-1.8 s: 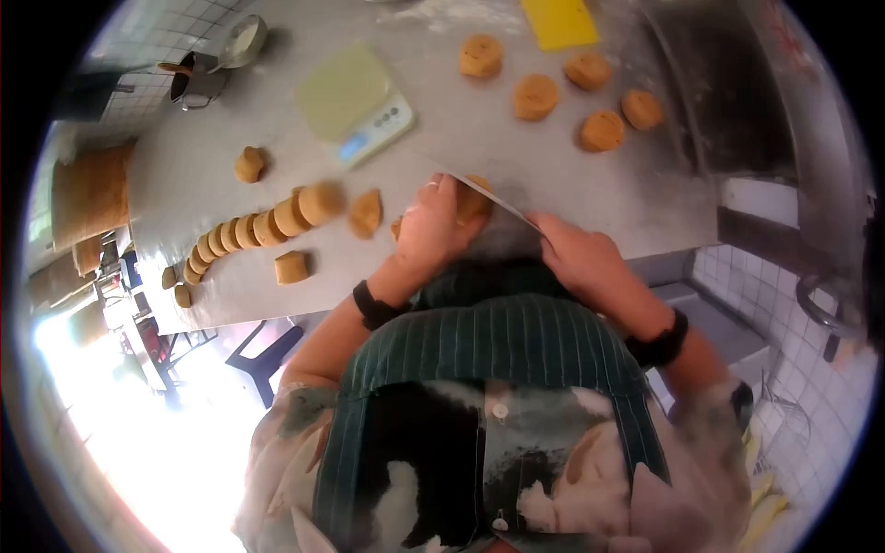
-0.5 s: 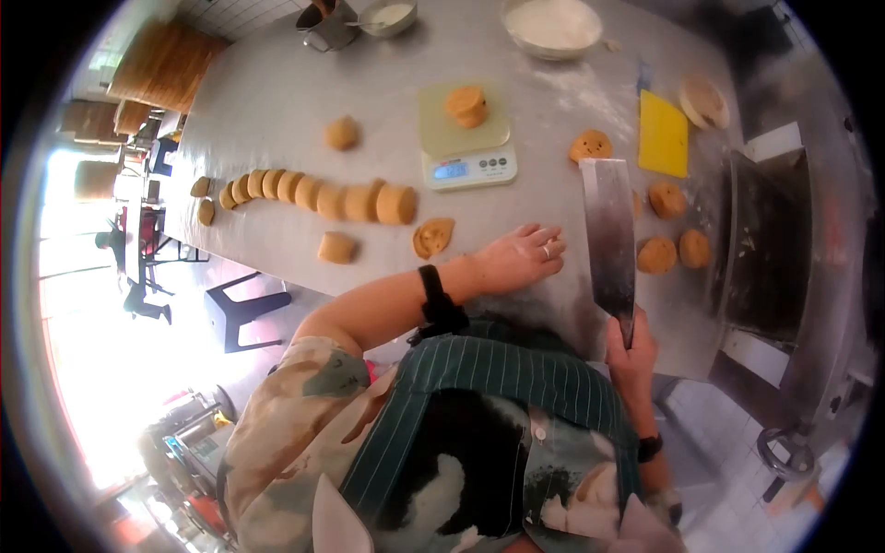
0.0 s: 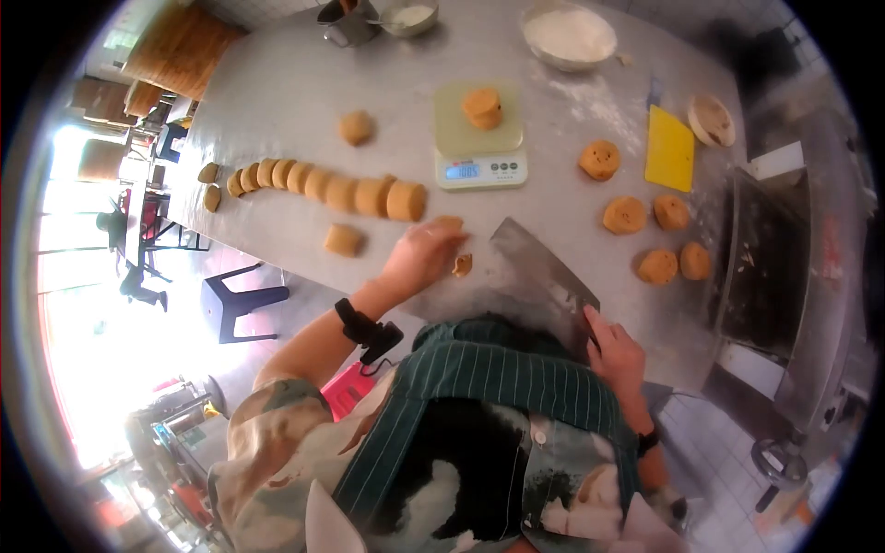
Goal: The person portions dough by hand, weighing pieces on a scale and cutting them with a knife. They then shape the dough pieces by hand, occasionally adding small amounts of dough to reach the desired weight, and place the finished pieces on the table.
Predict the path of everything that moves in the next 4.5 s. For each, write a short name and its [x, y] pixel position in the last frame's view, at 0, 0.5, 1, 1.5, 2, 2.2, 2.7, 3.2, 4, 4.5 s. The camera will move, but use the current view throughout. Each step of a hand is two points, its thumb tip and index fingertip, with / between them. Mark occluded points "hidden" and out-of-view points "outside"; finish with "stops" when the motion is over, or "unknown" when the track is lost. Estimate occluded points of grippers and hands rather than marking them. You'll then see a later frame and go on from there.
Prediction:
steel cleaver: [548, 278] [539, 298] [496, 295] stops
round brown dough piece: [483, 108] [487, 109] [464, 116] [395, 254] [399, 252] [405, 261] [402, 247] [381, 265] [368, 263] [374, 273]
left hand: [450, 248]/[462, 237] [492, 118]/[487, 78] [475, 126]/[466, 90] [367, 239]/[395, 228] [376, 229]/[414, 222] [395, 231]/[417, 216] [386, 230]/[405, 212] [382, 237]/[403, 220] [395, 244]/[416, 209] [398, 257]/[408, 223]
right hand: [594, 340]/[589, 308] [584, 335]/[586, 305] [505, 273]/[497, 253] [440, 244]/[437, 239] [437, 212]/[438, 211] [418, 242]/[416, 227] [425, 229]/[421, 215] [410, 244]/[401, 232] [412, 241]/[399, 234] [468, 181]/[460, 175]

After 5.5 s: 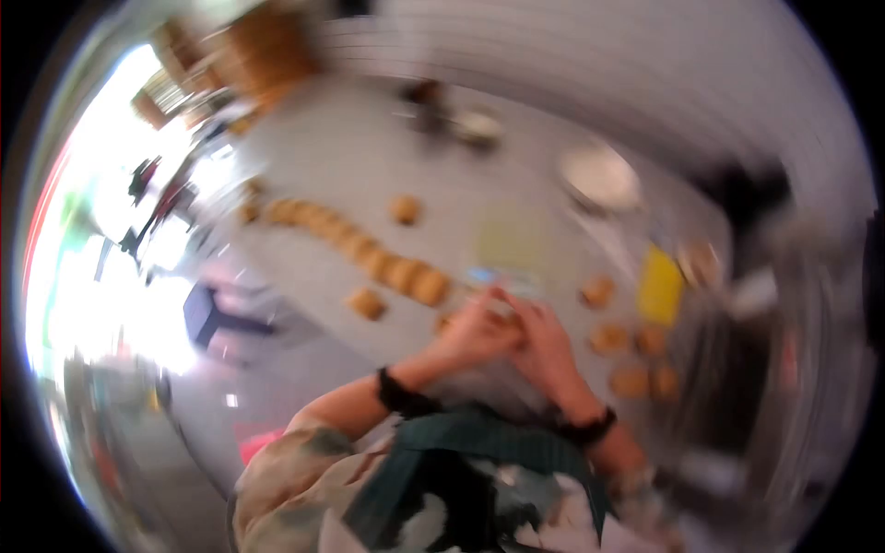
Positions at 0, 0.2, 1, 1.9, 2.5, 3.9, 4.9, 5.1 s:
round brown dough piece: [509, 329] [591, 356] [652, 420] stops
round brown dough piece: [430, 286] [430, 286] [430, 286] [458, 277] [504, 234] [496, 227] [503, 222] [494, 257]
round brown dough piece: [366, 303] [366, 303] [373, 302] [366, 302] hidden [348, 293] stops
tiny bit of dough: hidden hidden hidden hidden hidden [499, 326] [528, 331] [525, 284]
left hand: [518, 335]/[504, 284] [502, 321]/[502, 281] [377, 308]/[363, 275] [362, 313]/[361, 286] [356, 294]/[357, 286] [491, 250]/[485, 214] [510, 230]/[515, 202] [487, 225]/[505, 232]
right hand: [507, 337]/[508, 295] [575, 363]/[599, 332] [486, 316]/[498, 283] [442, 298]/[446, 263] [497, 237]/[520, 208] [586, 407]/[609, 395] [531, 333]/[534, 326] [527, 291]/[532, 282]

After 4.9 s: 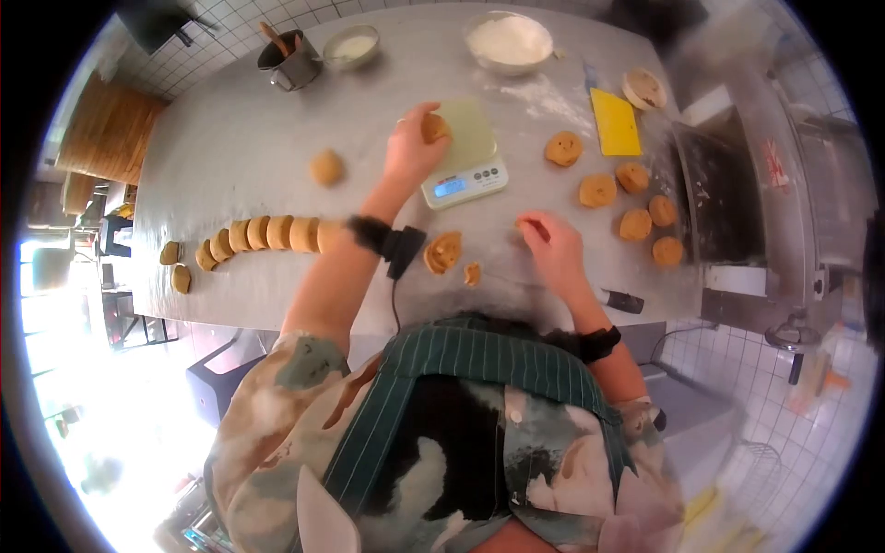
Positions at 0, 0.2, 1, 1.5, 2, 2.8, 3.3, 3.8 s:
round brown dough piece: [434, 129] [449, 170] [445, 253] [466, 259] [451, 156] [442, 136] [460, 144] [610, 222]
tiny bit of dough: [521, 224] [503, 182] hidden hidden hidden hidden hidden hidden
left hand: [447, 134]/[436, 103] [428, 142]/[447, 138] [471, 274]/[458, 184] [473, 257]/[474, 204] [406, 184]/[435, 177] [250, 232]/[268, 220] [280, 289]/[286, 278] [322, 296]/[321, 295]
right hand: [525, 224]/[524, 216] [510, 189]/[509, 175] [465, 253]/[449, 242] [486, 282]/[468, 226] [439, 175]/[452, 124] [463, 129]/[489, 90] [449, 148]/[451, 121] [588, 205]/[619, 181]

